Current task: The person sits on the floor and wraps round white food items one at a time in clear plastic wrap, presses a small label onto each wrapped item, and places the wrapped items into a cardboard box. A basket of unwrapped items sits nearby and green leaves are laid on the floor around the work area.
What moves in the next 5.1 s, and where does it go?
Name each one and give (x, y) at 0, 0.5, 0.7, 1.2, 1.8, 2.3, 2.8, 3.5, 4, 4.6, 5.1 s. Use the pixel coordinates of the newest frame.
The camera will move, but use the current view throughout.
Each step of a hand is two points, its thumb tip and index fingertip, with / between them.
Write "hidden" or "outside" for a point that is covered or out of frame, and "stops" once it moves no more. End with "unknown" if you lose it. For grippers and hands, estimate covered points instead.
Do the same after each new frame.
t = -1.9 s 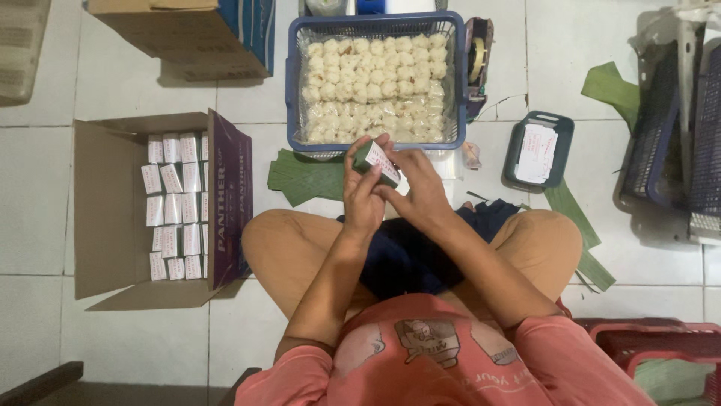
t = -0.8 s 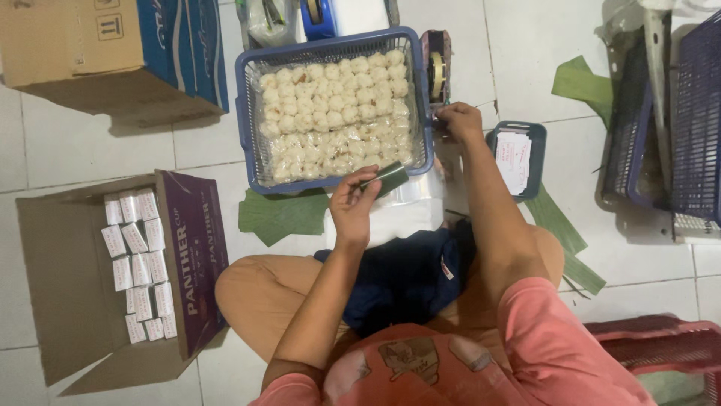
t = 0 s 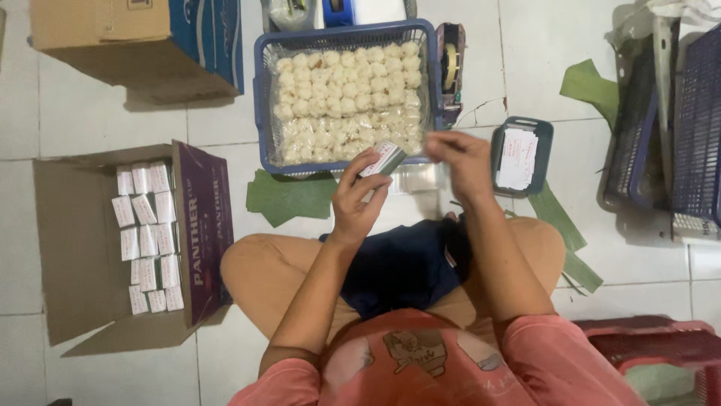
labeled green leaf packet: (382, 159) (375, 195) (349, 202) (139, 244) (131, 268) (129, 276) stops
clear plastic wrap sheet: hidden hidden hidden hidden hidden (378, 214) (372, 214) (361, 197) (403, 6) (359, 23) (392, 87)
left hand: (387, 185)/(387, 180) (380, 214)/(374, 206) (348, 226)/(328, 195) (147, 251)/(126, 250) (134, 273)/(123, 269) (336, 206)/(327, 211) (343, 203)/(342, 201) (346, 173)/(346, 176) (391, 27)/outside (336, 22)/(350, 26) (401, 99)/(401, 85)
right hand: (432, 147)/(432, 138) (388, 199)/(380, 182) (354, 210)/(350, 176) (285, 219)/(276, 185) (313, 211)/(309, 191) (413, 178)/(417, 170) (392, 212)/(394, 203) (388, 206)/(385, 200) (396, 186)/(396, 179) (395, 189)/(390, 183) (389, 194)/(388, 188)

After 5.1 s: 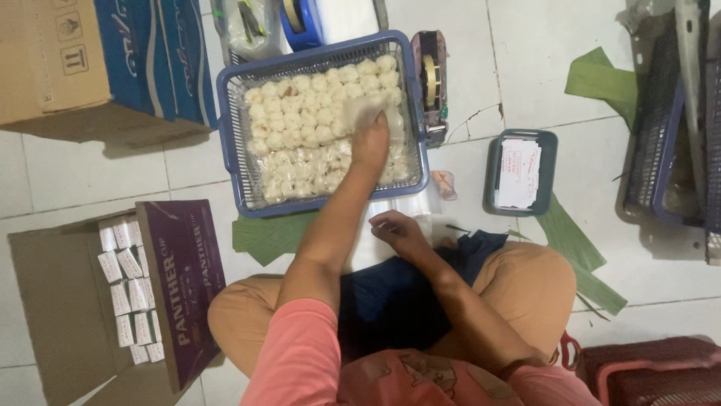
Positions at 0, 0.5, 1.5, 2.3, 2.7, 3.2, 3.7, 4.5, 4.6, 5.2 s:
clear plastic wrap sheet: (367, 113) (370, 106) (345, 269) (322, 257) (337, 242) (337, 252) (333, 245) (332, 276) (342, 275) hidden
round white food ball: hidden (376, 111) (343, 240) (314, 257) (334, 253) (336, 245) (332, 241) (329, 269) (336, 267) hidden
green banana leaf wrapper: (270, 236) (270, 236) (270, 236) (270, 236) (270, 236) (270, 236) (277, 232) (320, 280) (327, 277) (357, 260)
left hand: (380, 123)/(379, 108) (378, 125)/(383, 118) (324, 246)/(329, 212) (332, 262)/(307, 231) (345, 258)/(339, 224) (316, 237)/(339, 220) (253, 244)/(247, 237) (288, 260)/(333, 237) (291, 271)/(337, 237) (353, 279)/(336, 243)
right hand: (374, 231)/(373, 223) (372, 235)/(370, 227) (352, 257)/(357, 231) (347, 273)/(360, 248) (347, 272)/(351, 247) (338, 261)/(338, 240) (352, 254)/(348, 237) (337, 276)/(341, 253) (343, 275)/(349, 254) (360, 276)/(374, 254)

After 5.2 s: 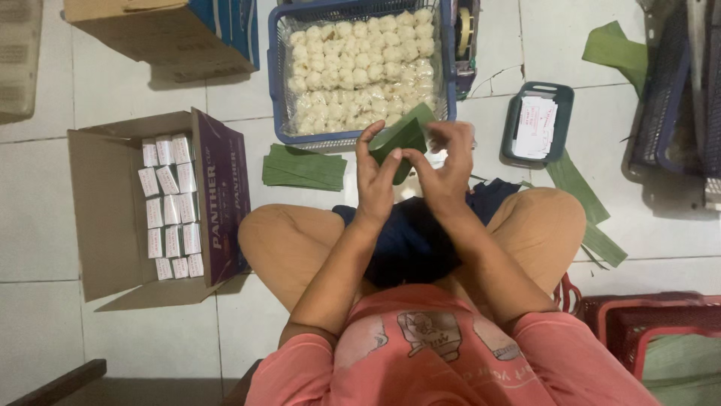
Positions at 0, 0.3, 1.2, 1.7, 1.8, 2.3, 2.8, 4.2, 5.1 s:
green banana leaf wrapper: (401, 142) (387, 143) (417, 152) (403, 138) (403, 138) (394, 150) (387, 159) (405, 158) (348, 189)
white label with red print: hidden hidden hidden hidden hidden hidden (530, 129) (536, 116) (386, 166)
left hand: (398, 153)/(385, 124) (382, 159)/(370, 118) (368, 141)/(365, 139) (374, 135)/(371, 136) (372, 138)/(372, 138) (334, 164)/(332, 165) (392, 160)/(383, 136) (402, 156)/(399, 142) (361, 181)/(342, 151)
right hand: (405, 149)/(421, 127) (391, 161)/(398, 140) (418, 158)/(421, 148) (403, 143)/(411, 131) (403, 142)/(409, 128) (402, 150)/(410, 143) (405, 157)/(409, 149) (539, 121)/(544, 116) (395, 168)/(397, 162)

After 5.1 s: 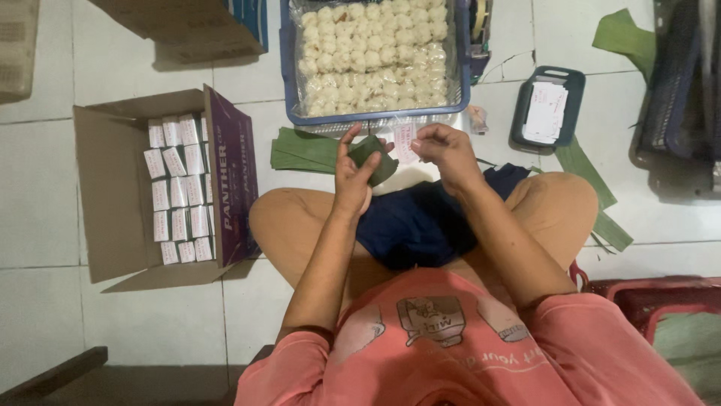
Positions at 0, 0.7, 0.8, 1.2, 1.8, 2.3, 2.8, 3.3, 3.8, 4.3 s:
green banana leaf wrapper: (373, 160) (407, 150) (412, 147) (408, 142) (383, 148) (378, 142) (415, 152) (417, 96) (424, 85) (435, 102)
white label with red print: (406, 142) (553, 103) (553, 101) (521, 99) (394, 150) (382, 138) hidden hidden hidden hidden
left hand: (380, 158)/(361, 128) (414, 143)/(398, 120) (420, 141)/(404, 117) (418, 138)/(398, 111) (397, 147)/(372, 115) (379, 145)/(365, 117) (403, 145)/(404, 142) (404, 99)/(401, 91) (417, 105)/(416, 95) (429, 123)/(428, 113)
right hand: (414, 146)/(416, 139) (556, 108)/(565, 107) (559, 107)/(563, 102) (533, 102)/(531, 95) (404, 146)/(405, 137) (385, 166)/(390, 132) (430, 139)/(434, 112) (478, 44)/(476, 47) (483, 69)/(484, 67) (439, 111)/(453, 93)

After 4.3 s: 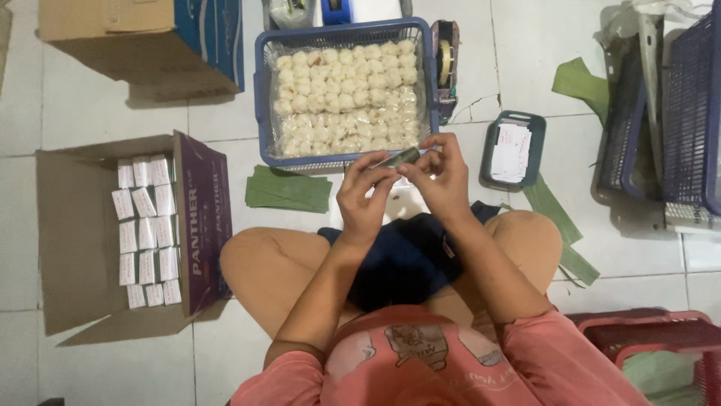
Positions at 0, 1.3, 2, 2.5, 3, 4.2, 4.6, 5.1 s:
green banana leaf wrapper: (399, 159) (133, 277) (198, 290) hidden hidden hidden hidden hidden
white label with red print: hidden (128, 277) (194, 291) hidden hidden hidden hidden hidden
clear plastic wrap sheet: hidden hidden hidden (367, 211) (368, 207) (317, 58) (403, 75) (380, 59)
left hand: (394, 178)/(392, 169) (150, 275)/(152, 252) (218, 291)/(199, 288) (175, 252)/(165, 247) (362, 213)/(340, 208) (310, 64)/(308, 54) (384, 102)/(385, 92) (382, 100)/(379, 88)
right hand: (402, 167)/(415, 151) (193, 289)/(169, 269) (214, 296)/(203, 283) (266, 276)/(251, 260) (393, 202)/(392, 201) (393, 198)/(388, 188) (393, 189)/(390, 177) (393, 196)/(390, 184)

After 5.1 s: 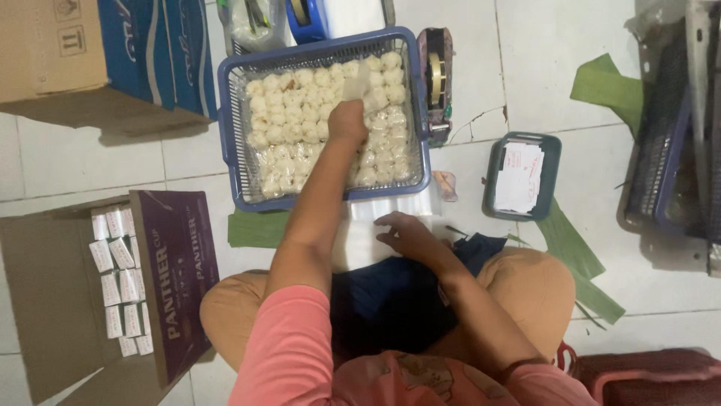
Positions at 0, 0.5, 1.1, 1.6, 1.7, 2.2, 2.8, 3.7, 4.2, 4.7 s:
clear plastic wrap sheet: (356, 86) (374, 190) (321, 282) (311, 301) (325, 285) (296, 286) (326, 250) (315, 262) (327, 272) (359, 333)
round white food ball: hidden (365, 185) (336, 249) (315, 283) (312, 281) (295, 274) (326, 243) (318, 257) (325, 264) (350, 308)
green banana leaf wrapper: (257, 228) (257, 228) (257, 228) (257, 228) (257, 228) (257, 228) (257, 228) (275, 229) (300, 260) (359, 301)
left hand: (365, 127)/(361, 113) (383, 192)/(374, 176) (310, 247)/(314, 236) (295, 267)/(315, 234) (298, 284)/(317, 243) (308, 278)/(296, 251) (335, 238)/(334, 221) (243, 220)/(221, 213) (262, 272)/(277, 254) (315, 329)/(342, 280)
right hand: (382, 238)/(378, 224) (382, 216)/(389, 190) (338, 266)/(339, 244) (324, 299)/(326, 270) (330, 296)/(328, 274) (318, 280)/(321, 258) (338, 259)/(340, 234) (339, 262)/(335, 245) (344, 269)/(346, 248) (360, 320)/(365, 302)

